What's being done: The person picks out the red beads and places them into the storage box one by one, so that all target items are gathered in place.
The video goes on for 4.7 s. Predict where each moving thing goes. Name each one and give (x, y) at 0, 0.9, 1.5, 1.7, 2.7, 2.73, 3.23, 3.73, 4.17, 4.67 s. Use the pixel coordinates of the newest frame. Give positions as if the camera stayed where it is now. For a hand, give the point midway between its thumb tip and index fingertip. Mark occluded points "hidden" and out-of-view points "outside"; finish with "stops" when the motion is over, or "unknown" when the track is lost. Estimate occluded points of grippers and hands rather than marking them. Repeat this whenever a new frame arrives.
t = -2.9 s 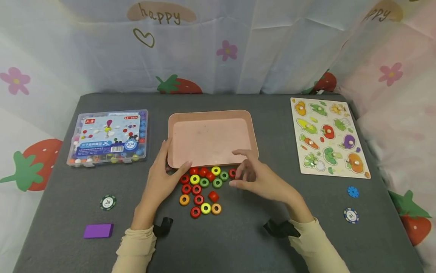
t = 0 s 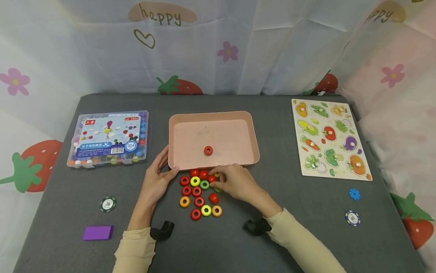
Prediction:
red bead: (212, 179) (218, 150) stops
red bead: (204, 174) (204, 174) (204, 174) (204, 174) (205, 179) (206, 179) (211, 162) (226, 148) stops
right hand: (208, 178) (214, 150) (213, 150) (213, 150) (202, 177) (202, 178) (207, 162) (222, 149) (221, 149) (210, 169)

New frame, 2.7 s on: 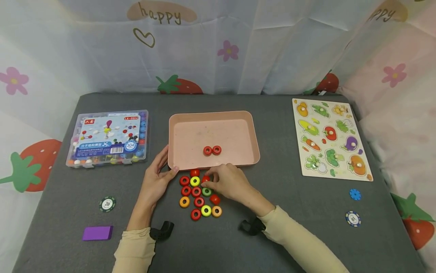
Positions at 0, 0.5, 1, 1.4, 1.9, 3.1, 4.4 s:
red bead: (206, 179) (211, 162) (226, 148) (226, 149) stops
red bead: (215, 199) (215, 199) (215, 199) (215, 199) (215, 199) (218, 173) (231, 151)
right hand: (202, 178) (207, 162) (222, 149) (221, 149) (210, 170) (216, 172) (217, 155)

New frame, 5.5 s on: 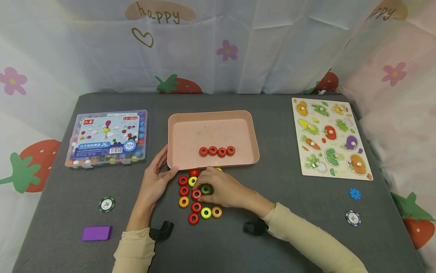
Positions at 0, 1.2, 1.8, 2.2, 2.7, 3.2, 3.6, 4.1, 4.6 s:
red bead: (196, 195) (224, 141) stops
red bead: (194, 173) (194, 173) (194, 174) (199, 178) (204, 182) (206, 189) (203, 183) (211, 156) (211, 156)
right hand: (195, 191) (219, 139) (193, 176) (195, 178) (201, 178) (202, 183) (200, 181) (207, 155) (202, 162)

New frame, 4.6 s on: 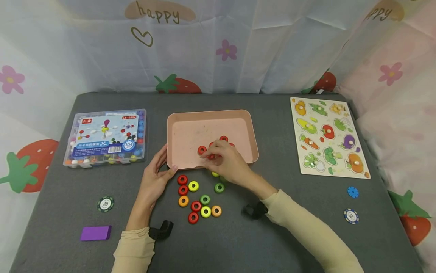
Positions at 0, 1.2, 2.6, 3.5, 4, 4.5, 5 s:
red bead: (196, 206) (196, 189) (226, 146) stops
red bead: (183, 180) (183, 180) (182, 180) (195, 188) (199, 188) (199, 174) (219, 149)
right hand: (201, 162) (193, 186) (189, 186) (190, 191) (196, 187) (197, 173) (213, 149)

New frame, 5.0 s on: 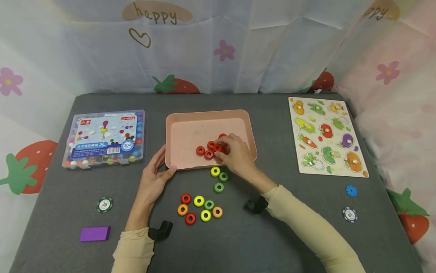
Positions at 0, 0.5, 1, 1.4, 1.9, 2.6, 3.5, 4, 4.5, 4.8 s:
red bead: (186, 199) (186, 199) (186, 199) (189, 194) (209, 155) (217, 143) stops
red bead: (190, 218) (190, 218) (190, 218) (190, 218) (190, 218) (190, 218) (190, 218) (190, 219) (207, 157) (214, 149)
right hand: (212, 149) (202, 160) (186, 194) (186, 193) (206, 156) (213, 144) (193, 209) (190, 214) (206, 158) (213, 148)

